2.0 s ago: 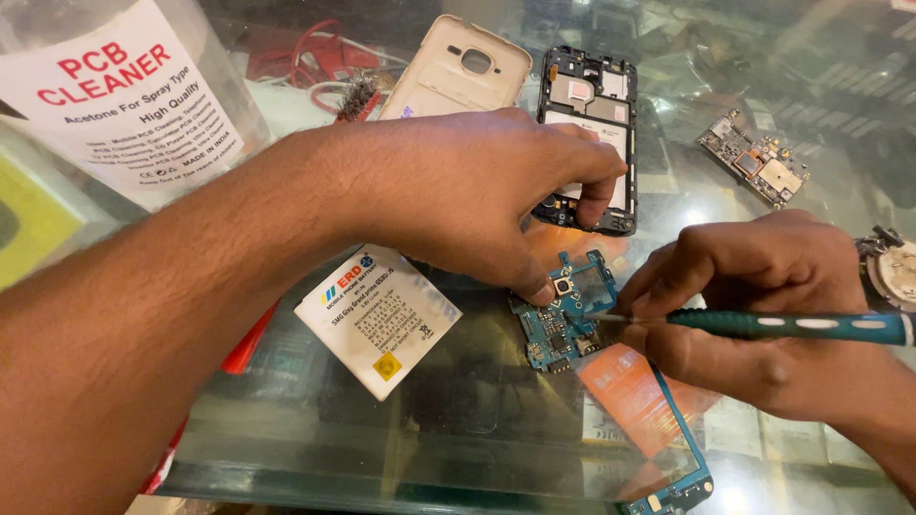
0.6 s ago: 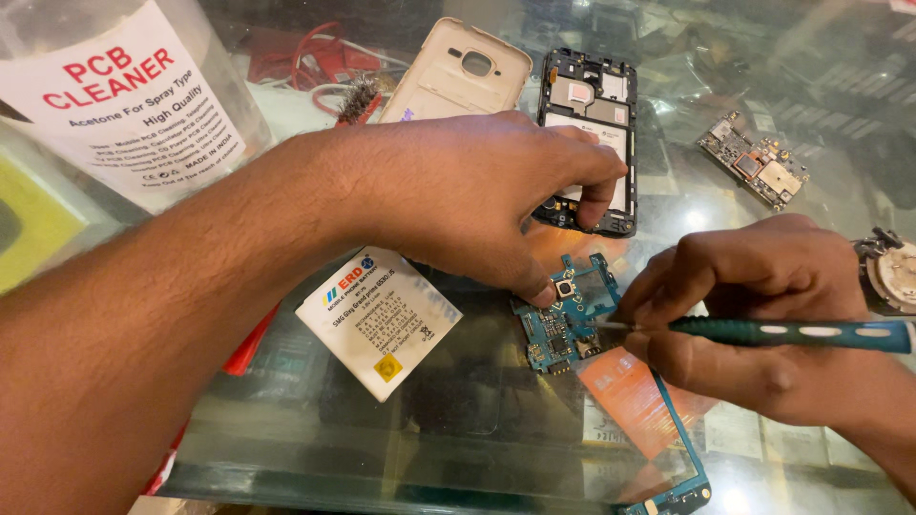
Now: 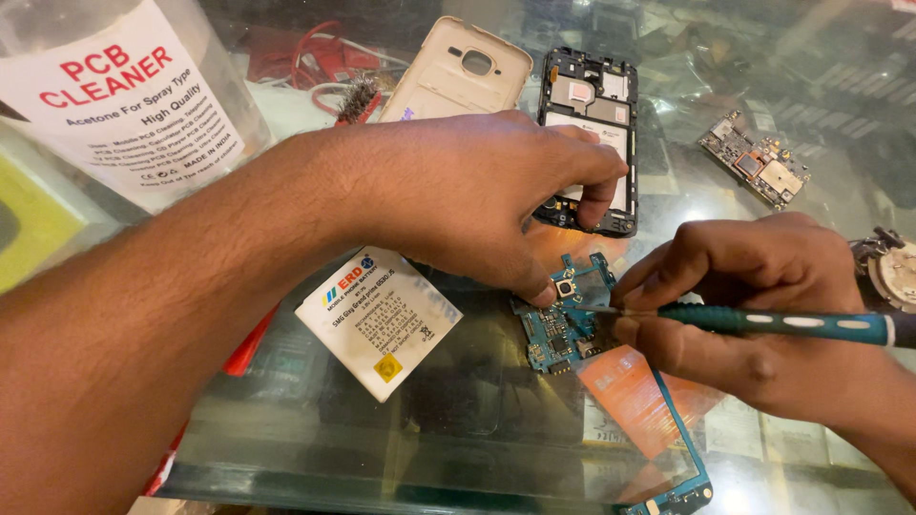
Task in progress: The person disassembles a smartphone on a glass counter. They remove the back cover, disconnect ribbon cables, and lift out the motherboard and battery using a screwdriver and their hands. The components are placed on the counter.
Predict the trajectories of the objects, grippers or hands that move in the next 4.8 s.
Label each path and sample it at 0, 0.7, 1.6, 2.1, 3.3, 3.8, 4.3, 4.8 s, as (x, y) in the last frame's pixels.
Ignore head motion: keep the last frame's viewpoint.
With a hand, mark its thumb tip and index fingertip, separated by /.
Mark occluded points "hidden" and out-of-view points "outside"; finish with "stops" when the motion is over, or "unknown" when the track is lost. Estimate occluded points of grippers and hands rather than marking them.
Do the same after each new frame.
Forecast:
teal-handled precision screwdriver: (747, 320) (746, 324) (743, 319) (747, 322) (751, 329) (757, 329) (751, 331) (738, 348)
right hand: (642, 328)/(656, 314) (635, 330)/(648, 317) (632, 328)/(646, 314) (635, 330)/(648, 313) (639, 342)/(653, 326) (648, 347)/(662, 335) (652, 347)/(661, 334) (627, 360)/(640, 339)

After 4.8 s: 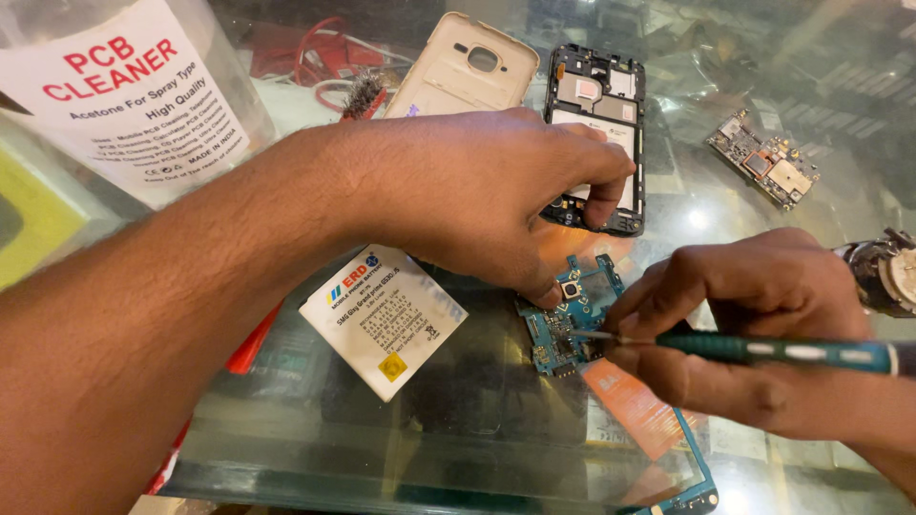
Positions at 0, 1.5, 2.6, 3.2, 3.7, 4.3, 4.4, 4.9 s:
left hand: (545, 294)/(582, 225) (566, 277)/(583, 225) (559, 277)/(590, 224) stops
right hand: (631, 359)/(644, 338) (646, 362)/(658, 345) (649, 360)/(664, 346) (637, 351)/(653, 335) (643, 357)/(660, 347) (641, 355)/(658, 342) stops

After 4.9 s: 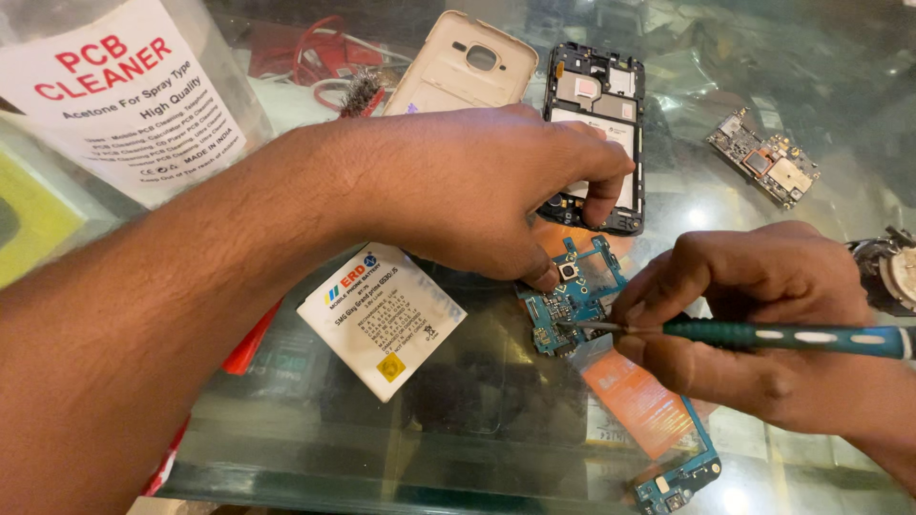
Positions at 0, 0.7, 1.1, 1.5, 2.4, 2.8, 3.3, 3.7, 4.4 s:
teal-handled precision screwdriver: (750, 335) (754, 336) (760, 329) (798, 307) (788, 265) (786, 262) (782, 261) (790, 266) (817, 283)
left hand: (553, 273)/(587, 222) (549, 272)/(590, 222) (547, 273)/(581, 223) (552, 268)/(579, 223) (542, 286)/(582, 224) (541, 286)/(586, 223) (541, 290)/(583, 221) (541, 285)/(584, 223) (544, 279)/(578, 225)
right hand: (640, 351)/(656, 338) (642, 351)/(655, 341) (657, 350)/(664, 337) (693, 321)/(715, 317) (675, 267)/(696, 263) (665, 263)/(682, 258) (665, 261)/(682, 256) (679, 268)/(694, 264) (692, 300)/(715, 300)

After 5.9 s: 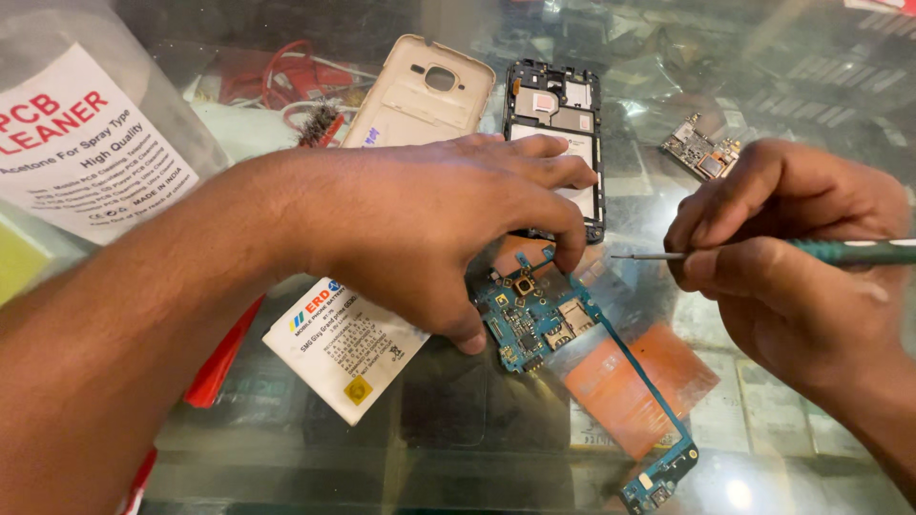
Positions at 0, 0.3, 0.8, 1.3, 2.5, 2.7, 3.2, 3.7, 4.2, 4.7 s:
teal-handled precision screwdriver: (794, 252) (820, 247) (826, 247) (809, 251) (769, 247) (739, 276) (716, 291) (722, 288) (721, 292) (729, 308)
blue phone motherboard: (537, 316) (532, 320) (521, 316) (544, 303) (555, 308) (555, 305) (552, 312) (551, 317) (548, 319) (552, 330)
left hand: (469, 354)/(574, 273) (490, 331)/(515, 286) (470, 361)/(569, 260) (524, 355)/(523, 267) (523, 354)/(506, 269) (519, 347)/(504, 258) (518, 368)/(534, 253) (486, 356)/(551, 240) (500, 369)/(559, 255) (491, 186)/(547, 165)
right hand: (716, 265)/(727, 258) (727, 258)/(742, 246) (730, 254)/(741, 243) (724, 251)/(726, 224) (649, 245)/(643, 231) (635, 305)/(615, 251) (630, 280)/(611, 242) (632, 281)/(616, 243) (636, 286)/(614, 246) (646, 298)/(618, 270)

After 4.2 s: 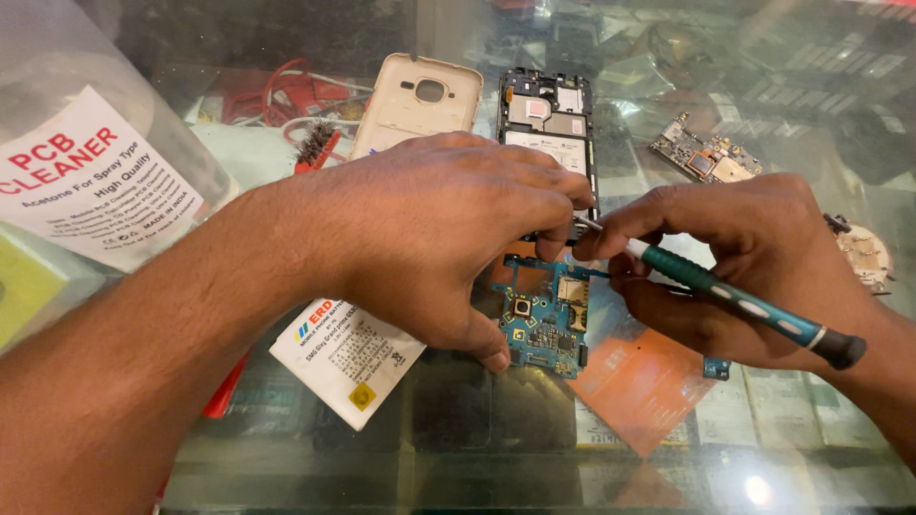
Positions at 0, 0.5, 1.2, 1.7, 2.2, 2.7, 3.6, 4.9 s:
teal-handled precision screwdriver: (713, 286) (721, 301) (897, 135) (720, 216) (717, 230) (733, 237) (761, 282) (730, 312)
blue phone motherboard: (545, 319) (550, 330) (678, 141) (628, 177) (620, 164) (609, 161) stops
black smartphone chassis: (548, 153) (549, 156) (535, 169) (533, 224) (534, 239) (537, 277) (562, 343) (568, 349)
left hand: (500, 370)/(552, 256) (484, 192)/(538, 169) (511, 169)/(522, 85) (497, 183)/(494, 160) (492, 206)/(508, 145) (499, 241)/(512, 176) (473, 280)/(505, 248) (470, 268)/(492, 269)
right hand: (631, 283)/(607, 245) (641, 295)/(611, 269) (743, 134)/(770, 95) (685, 245)/(657, 183) (685, 250)/(655, 188) (658, 227)/(646, 181) (635, 265)/(620, 244) (619, 307)/(601, 278)

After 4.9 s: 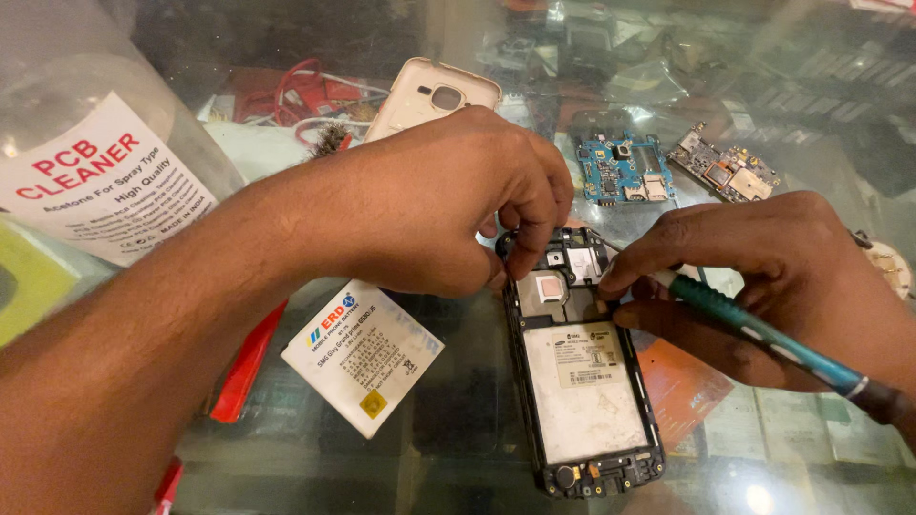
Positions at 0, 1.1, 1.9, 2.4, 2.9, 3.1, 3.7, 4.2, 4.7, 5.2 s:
teal-handled precision screwdriver: (744, 325) (743, 289) (826, 223) (763, 236) (750, 222) (762, 222) (711, 288) (726, 286) (847, 253) (879, 262)
black smartphone chassis: (578, 358) (573, 359) (569, 358) (563, 360) (562, 362) (562, 360) (572, 353) (573, 357) (598, 319) (609, 309)
left hand: (481, 274)/(503, 275) (471, 273)/(489, 282) (481, 286)/(507, 265) (512, 330)/(565, 279) (515, 330)/(567, 281) (509, 330)/(555, 281) (527, 317)/(491, 231) (522, 322)/(482, 240) (562, 288)/(570, 182) (592, 268)/(608, 159)
right hand: (631, 317)/(613, 287) (634, 268)/(628, 240) (690, 220)/(648, 226) (647, 268)/(649, 266) (644, 253)/(651, 261) (649, 254)/(658, 259) (604, 290)/(628, 246) (608, 288)/(643, 248) (656, 260)/(733, 202) (675, 248)/(758, 213)

